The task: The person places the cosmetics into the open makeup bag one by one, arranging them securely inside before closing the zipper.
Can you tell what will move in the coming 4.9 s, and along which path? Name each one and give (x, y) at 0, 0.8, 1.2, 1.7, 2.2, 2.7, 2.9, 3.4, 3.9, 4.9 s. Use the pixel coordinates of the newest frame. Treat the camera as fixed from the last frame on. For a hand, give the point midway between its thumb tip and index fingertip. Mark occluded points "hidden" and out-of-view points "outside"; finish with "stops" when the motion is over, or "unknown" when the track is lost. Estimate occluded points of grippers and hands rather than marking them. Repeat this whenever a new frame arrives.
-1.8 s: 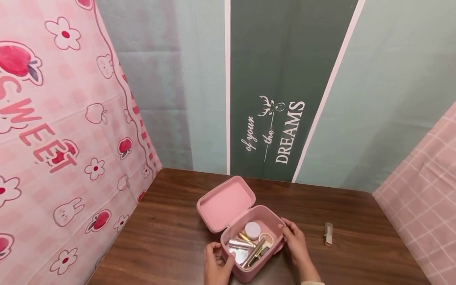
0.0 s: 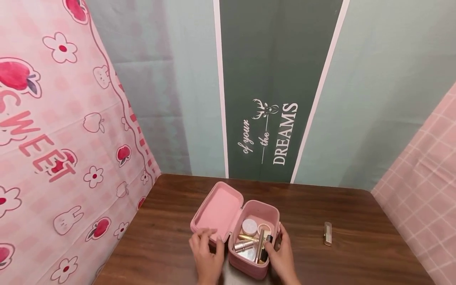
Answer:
left hand: (221, 238) (202, 231) (207, 244) stops
right hand: (279, 236) (278, 238) (280, 232) (283, 233) (306, 238) (319, 237) (325, 238) (334, 244) (334, 241) (329, 244)

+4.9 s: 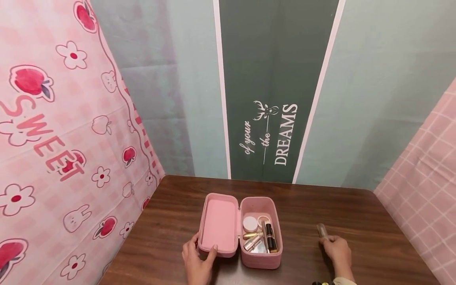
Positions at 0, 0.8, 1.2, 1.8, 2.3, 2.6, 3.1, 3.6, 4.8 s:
clear and gold lipstick tube: (324, 234) (312, 232) (310, 231) (307, 228) (297, 218) (292, 215) (281, 211) (273, 208) (258, 217)
right hand: (331, 243) (322, 239) (320, 239) (315, 234) (307, 225) (301, 221) (291, 215) (284, 214) (271, 218)

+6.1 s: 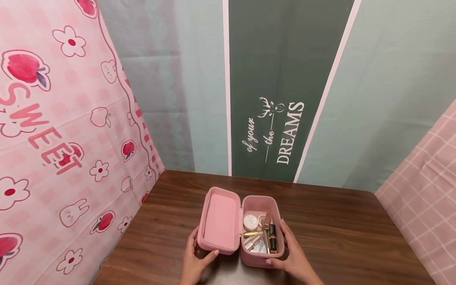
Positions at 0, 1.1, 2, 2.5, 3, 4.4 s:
pink makeup case: (255, 231) (255, 229) (255, 224) (257, 222) (257, 222) (259, 219)
left hand: (211, 241) (216, 235) (227, 227) (233, 225) (241, 226) (246, 235)
right hand: (279, 243) (279, 243) (277, 240) (277, 239) (278, 241) (287, 236)

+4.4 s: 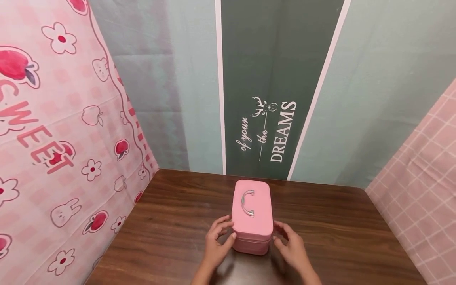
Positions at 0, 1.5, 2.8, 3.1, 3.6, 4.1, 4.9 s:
left hand: (240, 232) (231, 237) (231, 237) (230, 237) (229, 235) (236, 244) (236, 250)
right hand: (280, 233) (248, 208) (245, 208) (247, 207) (249, 203) (252, 200) (248, 204)

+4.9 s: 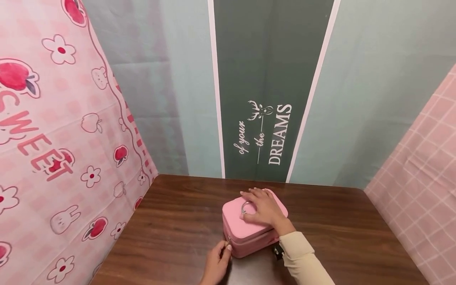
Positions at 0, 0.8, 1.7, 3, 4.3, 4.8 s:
left hand: (235, 252) (230, 243) (229, 245) (225, 241) (234, 240) (236, 241)
right hand: (246, 207) (249, 201) (250, 203) (263, 202) (264, 205) (258, 200)

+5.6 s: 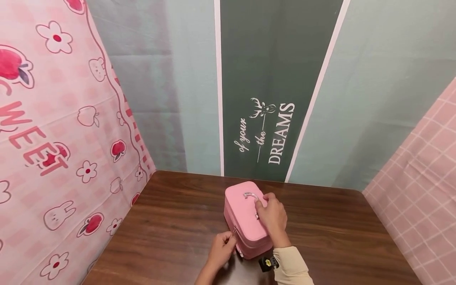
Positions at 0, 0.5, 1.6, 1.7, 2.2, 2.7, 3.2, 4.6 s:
left hand: (238, 247) (235, 240) (233, 247) (232, 247) (233, 251) (233, 249) (229, 245) (231, 252)
right hand: (266, 201) (269, 205) (256, 206) (256, 205) (252, 212) (243, 210) (249, 203) (241, 209)

